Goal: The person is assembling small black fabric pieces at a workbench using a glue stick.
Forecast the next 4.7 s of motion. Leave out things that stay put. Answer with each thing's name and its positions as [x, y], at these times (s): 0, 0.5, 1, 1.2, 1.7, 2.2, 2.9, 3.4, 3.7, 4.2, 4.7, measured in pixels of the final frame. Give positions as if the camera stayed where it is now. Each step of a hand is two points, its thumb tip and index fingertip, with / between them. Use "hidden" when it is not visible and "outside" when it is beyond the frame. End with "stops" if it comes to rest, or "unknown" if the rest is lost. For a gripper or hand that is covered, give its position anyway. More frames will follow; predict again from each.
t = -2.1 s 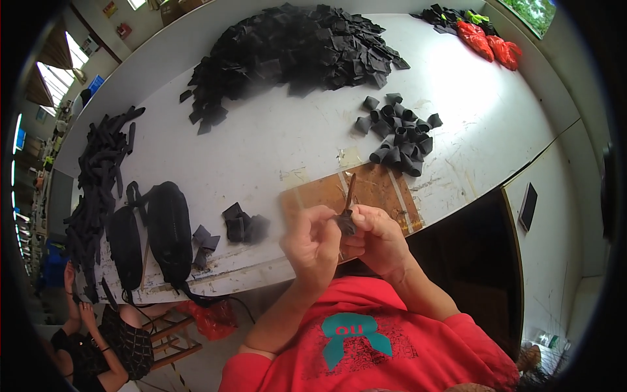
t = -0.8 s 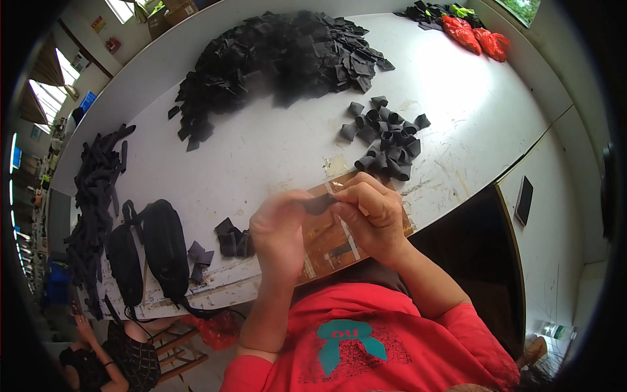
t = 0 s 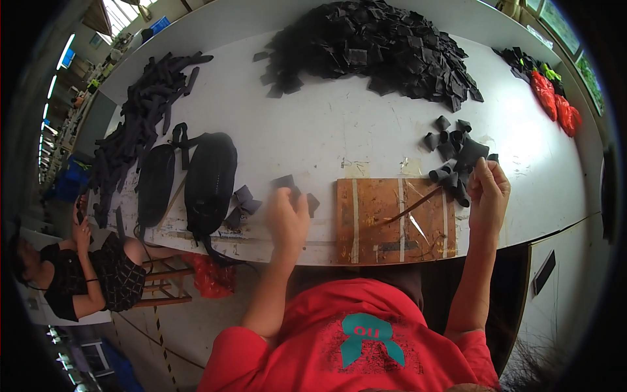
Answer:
small black fabric piece: hidden hidden [341, 206] [356, 216] [367, 216] [374, 236] [417, 193] [426, 195] [410, 187] [428, 192] [472, 158]
left hand: [305, 196]/[293, 191] [289, 200]/[285, 202] [327, 212]/[329, 213] [356, 227]/[356, 230] [362, 233]/[358, 232] [367, 236]/[365, 223] [400, 178]/[408, 173] [422, 187]/[426, 179] [386, 177]/[390, 176] [425, 191]/[429, 180] [302, 197]/[292, 184]
right hand: [482, 162]/[478, 174] [458, 197]/[457, 198] [356, 238]/[362, 228] [356, 236]/[365, 223] [366, 239]/[372, 227] [383, 232]/[384, 227] [431, 171]/[420, 194] [412, 211]/[436, 186] [419, 199]/[432, 189] [428, 201]/[433, 190] [480, 165]/[473, 177]

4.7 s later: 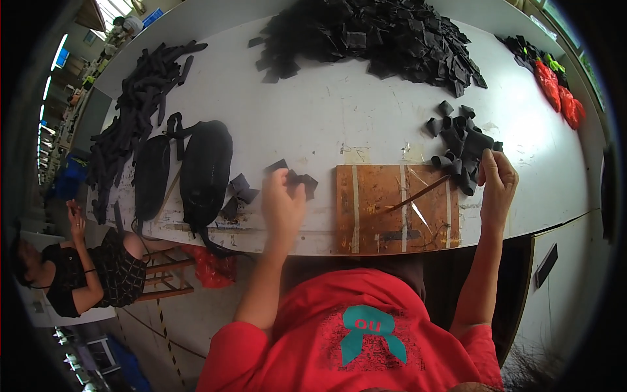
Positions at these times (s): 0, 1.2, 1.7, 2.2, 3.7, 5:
small black fabric piece: hidden [394, 227] [385, 223] [388, 209] [420, 172] [423, 180]
left hand: [300, 185]/[290, 172] [379, 223]/[379, 221] [380, 223]/[378, 223] [372, 216]/[368, 204] [400, 161]/[411, 148] [402, 165]/[405, 155]
right hand: [486, 153]/[478, 166] [399, 215]/[392, 215] [386, 235]/[393, 224] [386, 226]/[393, 220] [445, 162]/[431, 185] [415, 200]/[434, 173]

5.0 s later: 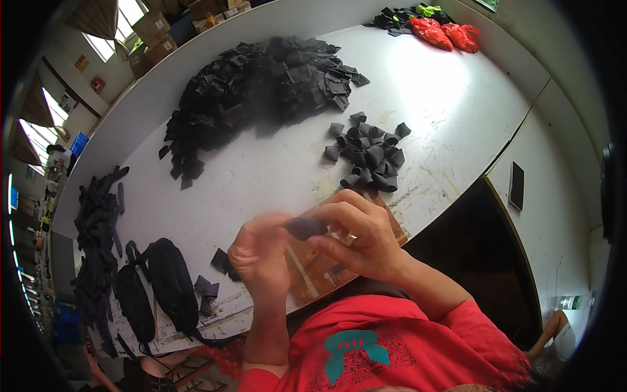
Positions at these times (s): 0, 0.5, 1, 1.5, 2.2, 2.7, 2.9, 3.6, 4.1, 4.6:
small black fabric piece: hidden hidden hidden hidden hidden [319, 272] [331, 273] [320, 258] [319, 258] [311, 237]
left hand: [280, 228]/[279, 218] [295, 228]/[294, 215] [299, 229]/[301, 221] [307, 221]/[307, 217] [217, 261]/[211, 262] [306, 270]/[301, 264] [309, 269]/[312, 263] [313, 261]/[311, 259] [310, 260]/[304, 252] [293, 255]/[292, 213]
right hand: [309, 246]/[314, 216] [316, 236]/[323, 222] [313, 233]/[320, 223] [319, 232]/[322, 222] [387, 160]/[389, 166] [319, 262]/[316, 253] [326, 256]/[325, 256] [330, 263]/[327, 255] [329, 253]/[328, 263] [314, 220]/[322, 236]

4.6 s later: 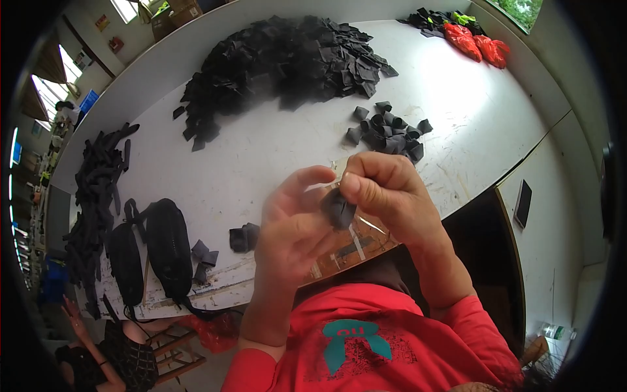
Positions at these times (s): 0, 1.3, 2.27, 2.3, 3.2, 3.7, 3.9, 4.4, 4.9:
small black fabric piece: [338, 208] [327, 203] [334, 199] [334, 199] [343, 235] hidden hidden hidden hidden
left hand: [317, 224]/[323, 181] [299, 199]/[303, 196] [337, 205]/[337, 196] [336, 208]/[334, 196] [339, 244]/[337, 240] [265, 245]/[261, 239] [237, 235]/[226, 233] [248, 230]/[241, 233] [246, 227]/[241, 232]
right hand: [346, 190]/[347, 209] [344, 206]/[343, 193] [347, 203]/[344, 189] [350, 201]/[348, 187] [351, 248]/[355, 239] [404, 174]/[406, 171] [406, 161]/[412, 153] [370, 233]/[370, 225] [339, 256]/[338, 252]

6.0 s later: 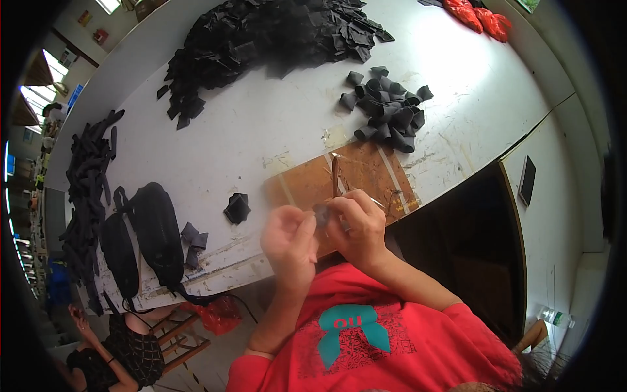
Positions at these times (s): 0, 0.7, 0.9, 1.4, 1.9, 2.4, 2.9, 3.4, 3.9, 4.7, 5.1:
small black fabric piece: [321, 215] [329, 205] [329, 172] [337, 174] [322, 178] [319, 175] [398, 121] hidden hidden hidden hidden
small black fabric piece: hidden hidden hidden hidden hidden hidden hidden [302, 227] [321, 247] [315, 216] [320, 215]
left hand: [308, 222]/[298, 213] [298, 194]/[303, 186] [302, 162]/[310, 154] [323, 166]/[323, 148] [291, 173]/[294, 171] [293, 174]/[297, 176] [232, 206]/[223, 201] [293, 231]/[285, 216] [309, 234]/[310, 231] [319, 225]/[318, 227] [322, 225]/[319, 225]
right hand: [329, 215]/[328, 207] [347, 172]/[345, 197] [332, 140]/[337, 169] [331, 191]/[346, 152] [331, 179]/[337, 164] [332, 179]/[334, 162] [403, 116]/[403, 115] [302, 215]/[298, 216] [321, 228]/[326, 223] [326, 224]/[330, 218] [327, 224]/[334, 215]

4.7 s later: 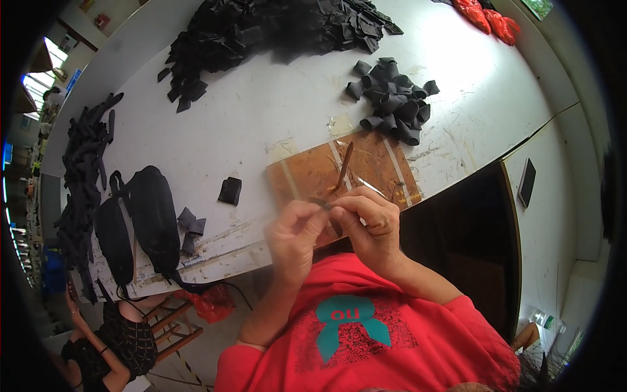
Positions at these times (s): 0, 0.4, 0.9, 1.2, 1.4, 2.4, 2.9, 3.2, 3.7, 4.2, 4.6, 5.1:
small black fabric piece: [320, 204] [325, 202] [321, 199] [322, 192] [328, 208] [338, 160] [327, 154] [332, 159] [403, 96] hidden hidden hidden
small black fabric piece: [230, 191] [230, 191] [230, 191] [230, 191] [230, 191] [230, 191] [230, 191] [230, 191] [230, 191] [285, 193] [338, 195] [330, 201]
left hand: [324, 213]/[322, 215] [327, 213]/[323, 213] [324, 210]/[321, 210] [317, 205]/[310, 199] [318, 211]/[312, 198] [316, 144]/[317, 127] [292, 151]/[297, 136] [309, 162]/[311, 148] [246, 179]/[229, 172] [299, 208]/[307, 202] [324, 209]/[325, 201] [327, 209]/[327, 206]
right hand: [331, 212]/[336, 206] [332, 212]/[339, 203] [335, 210]/[340, 202] [334, 202]/[335, 193] [338, 203]/[338, 198] [352, 143]/[356, 138] [336, 175]/[350, 147] [348, 164]/[355, 158] [412, 108]/[412, 114] [318, 216]/[317, 204] [343, 197]/[335, 199] [337, 214]/[342, 203]

